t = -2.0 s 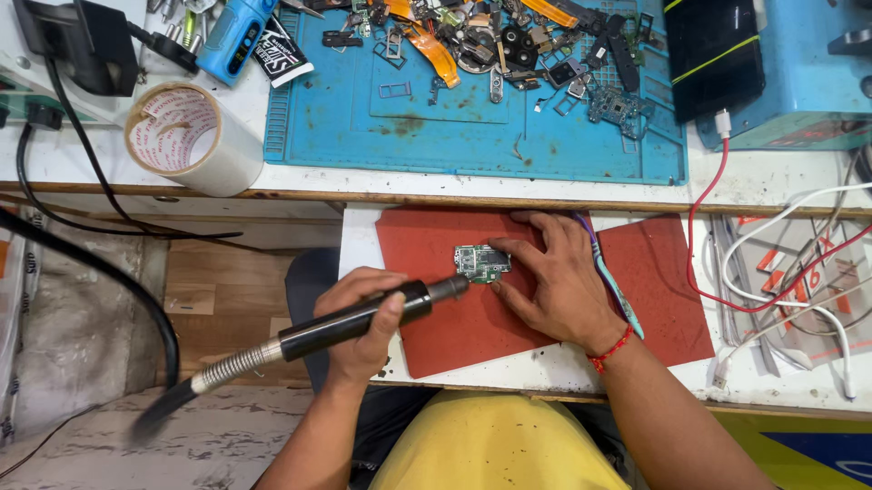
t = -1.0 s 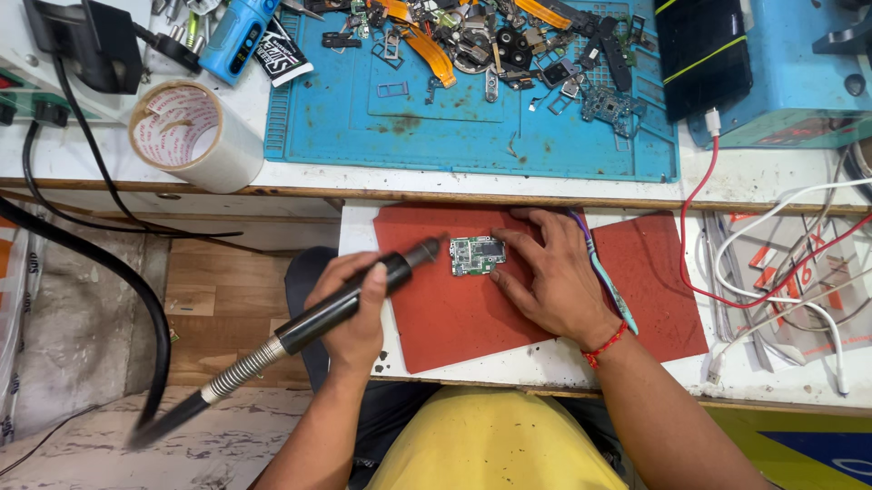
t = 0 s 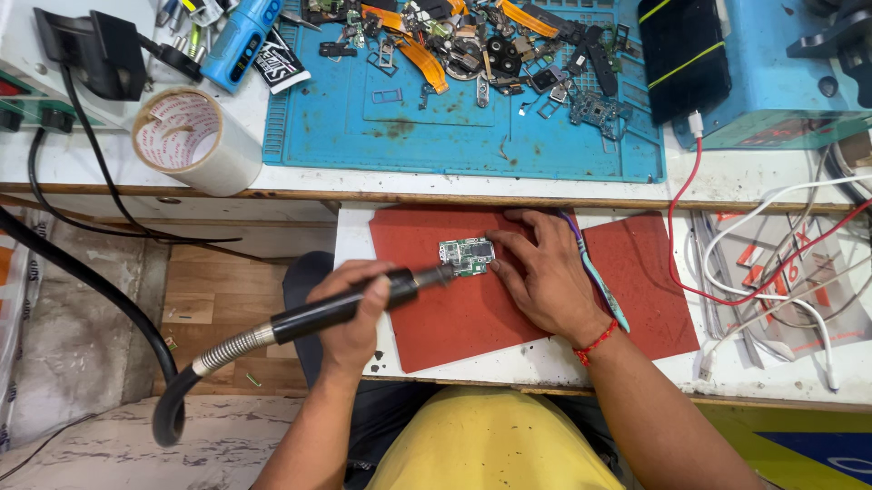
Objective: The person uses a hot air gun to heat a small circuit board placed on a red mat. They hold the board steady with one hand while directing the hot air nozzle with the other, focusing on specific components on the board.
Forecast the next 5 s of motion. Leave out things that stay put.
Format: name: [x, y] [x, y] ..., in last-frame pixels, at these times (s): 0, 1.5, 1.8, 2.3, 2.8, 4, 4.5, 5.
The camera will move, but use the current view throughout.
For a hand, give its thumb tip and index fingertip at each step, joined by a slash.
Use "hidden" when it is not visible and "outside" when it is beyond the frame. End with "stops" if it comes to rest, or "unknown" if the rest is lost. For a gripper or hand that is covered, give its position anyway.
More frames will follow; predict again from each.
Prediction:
black hot air gun: [343, 306] [358, 306] [365, 314] [361, 309] [354, 307] [348, 306] stops
left hand: [385, 281]/[389, 269] [406, 281]/[397, 264] [418, 296]/[412, 278] [408, 288]/[404, 272] [400, 283]/[398, 269] [388, 288]/[389, 274] [388, 280]/[390, 267] [389, 274]/[389, 265]
right hand: [495, 264]/[492, 232] [489, 271]/[486, 242] [490, 272]/[486, 241] [489, 271]/[487, 243] [504, 263]/[493, 228] [486, 277]/[476, 233] [450, 310]/[420, 244] outside

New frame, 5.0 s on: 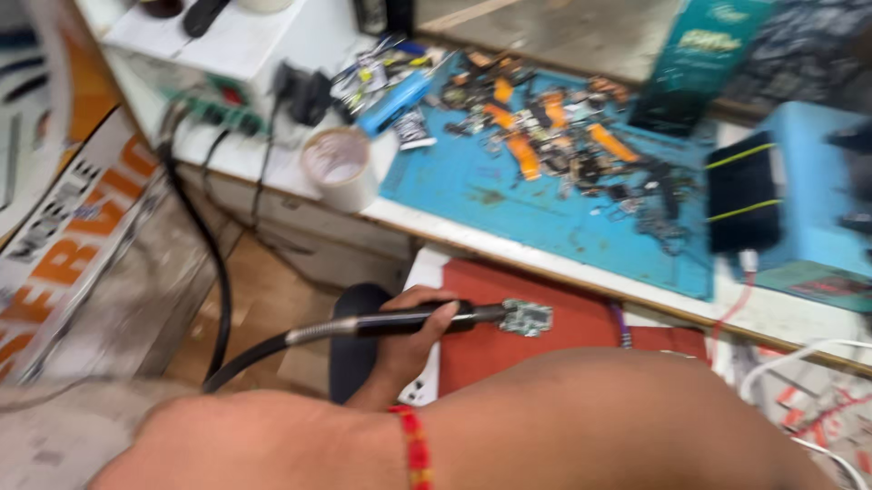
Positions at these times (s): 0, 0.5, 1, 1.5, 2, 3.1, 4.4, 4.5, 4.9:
black hot air gun: [411, 320] [429, 317] [410, 316] [417, 317] [418, 317] [430, 328] [429, 321] [434, 333] [435, 333]
left hand: [452, 308]/[452, 301] [468, 306]/[467, 302] [447, 301]/[450, 299] [457, 305]/[454, 299] [462, 310]/[458, 301] [475, 319]/[468, 306] [481, 325]/[473, 309] stops
right hand: outside outside [538, 335]/[541, 302] [541, 335]/[546, 301] [541, 334]/[543, 308] stops

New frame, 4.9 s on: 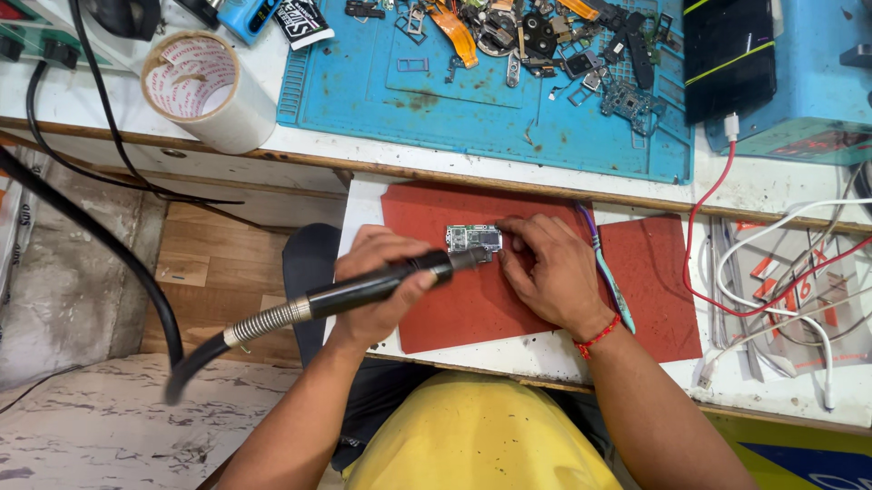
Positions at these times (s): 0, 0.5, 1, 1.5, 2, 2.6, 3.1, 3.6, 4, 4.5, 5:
black hot air gun: [377, 287] [378, 290] [371, 284] [360, 275] [362, 273] [363, 278] [368, 282] [373, 285] [361, 272] [372, 282] [361, 285]
small green circuit board: [473, 241] [474, 241] [474, 241] [474, 242] [475, 243] [471, 239] [473, 239] [473, 238] [474, 240] [472, 239] [492, 228]
left hand: [430, 273]/[419, 250] [430, 273]/[421, 251] [422, 264]/[411, 245] [410, 250]/[401, 233] [416, 252]/[406, 237] [415, 261]/[408, 244] [419, 264]/[411, 245] [424, 268]/[417, 248] [416, 260]/[406, 242] [426, 271]/[416, 245] [406, 262]/[399, 244]
right hand: [505, 250]/[501, 225] [506, 251]/[501, 225] [505, 249]/[502, 224] [505, 249]/[500, 223] [503, 249]/[500, 224] [502, 248]/[497, 222] [505, 249]/[500, 223] [504, 247]/[500, 223] [506, 248]/[502, 223] [505, 249]/[500, 222] [522, 240]/[518, 213]

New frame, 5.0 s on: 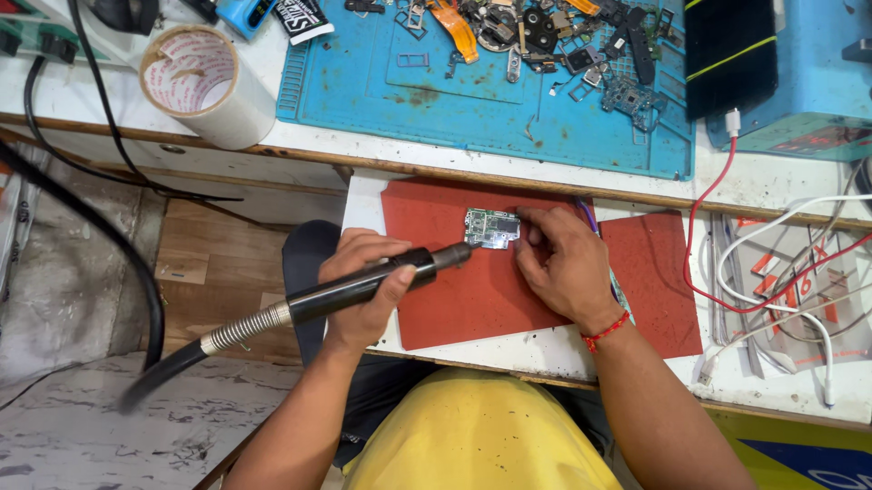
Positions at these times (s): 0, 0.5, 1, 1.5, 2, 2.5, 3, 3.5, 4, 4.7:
black hot air gun: [361, 287] [364, 284] [351, 275] [352, 273] [362, 280] [367, 284] [377, 292] [377, 294] [377, 294] [367, 292]
small green circuit board: [492, 229] [490, 230] [483, 241] [482, 238] [475, 247] [470, 248] [469, 245] [471, 240] [480, 234] [478, 233]
left hand: [406, 263]/[399, 246] [414, 260]/[403, 241] [400, 254]/[391, 237] [406, 256]/[395, 238] [420, 267]/[410, 244] [428, 273]/[417, 249] [432, 280]/[417, 252] [431, 277]/[420, 253] [427, 277]/[418, 253] [417, 266]/[407, 250]
right hand: [522, 240]/[519, 213] [505, 258]/[507, 212] [508, 255]/[503, 217] [507, 246]/[510, 213] [502, 257]/[502, 223] [499, 256]/[500, 224] [499, 256]/[498, 225] [496, 273]/[496, 214] [496, 260]/[506, 218] [503, 254]/[503, 215]

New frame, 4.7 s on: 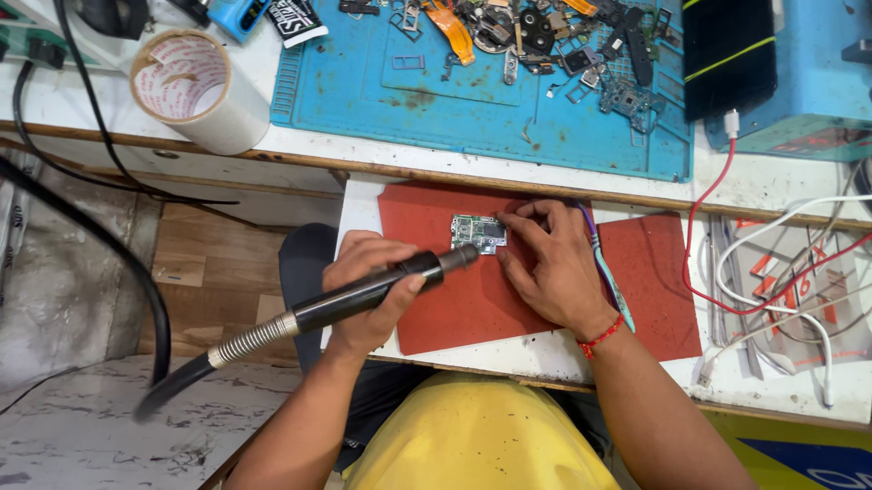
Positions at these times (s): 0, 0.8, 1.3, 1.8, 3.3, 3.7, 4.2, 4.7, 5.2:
black hot air gun: [367, 294] [358, 279] [357, 276] [355, 272] [353, 281] [348, 271] [345, 272] [330, 292] [342, 288]
left hand: [417, 268]/[407, 251] [411, 259]/[396, 243] [419, 260]/[405, 240] [413, 253]/[395, 234] [405, 261]/[396, 242] [403, 251]/[391, 234] [398, 250]/[388, 237] [390, 273]/[380, 256] [396, 271]/[385, 252]

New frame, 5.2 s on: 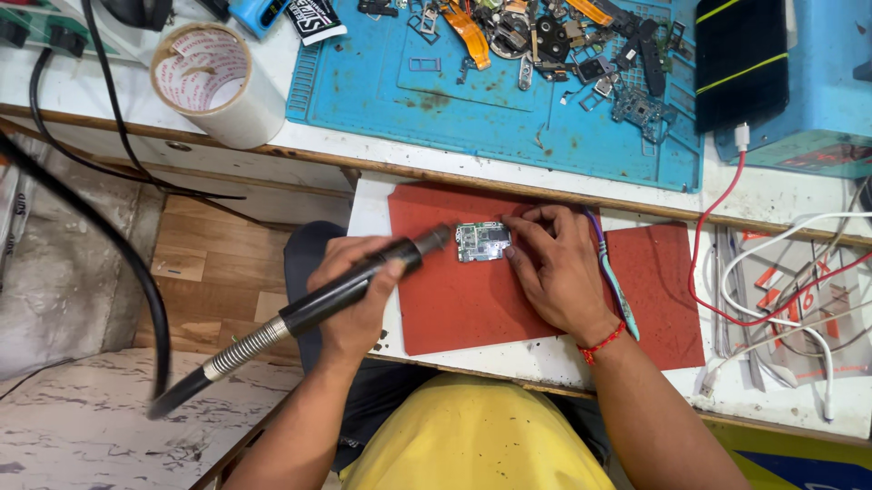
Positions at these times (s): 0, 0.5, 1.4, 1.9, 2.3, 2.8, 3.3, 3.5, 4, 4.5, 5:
black hot air gun: [350, 287] [350, 290] [366, 287] [361, 283] [369, 297] [373, 299] [373, 299] [363, 286] stops
small green circuit board: [484, 241] [477, 245] [472, 256] [473, 252] [484, 237] stops
left hand: [405, 272]/[395, 252] [408, 273]/[401, 259] [423, 274]/[408, 250] [407, 260]/[394, 242] [421, 276]/[408, 257] [423, 277]/[412, 255] [424, 277]/[412, 257] [417, 271]/[404, 250] stops
right hand: [510, 250]/[505, 220] [504, 254]/[505, 222] [500, 268]/[499, 235] [503, 265]/[502, 234] [513, 248]/[512, 217] stops

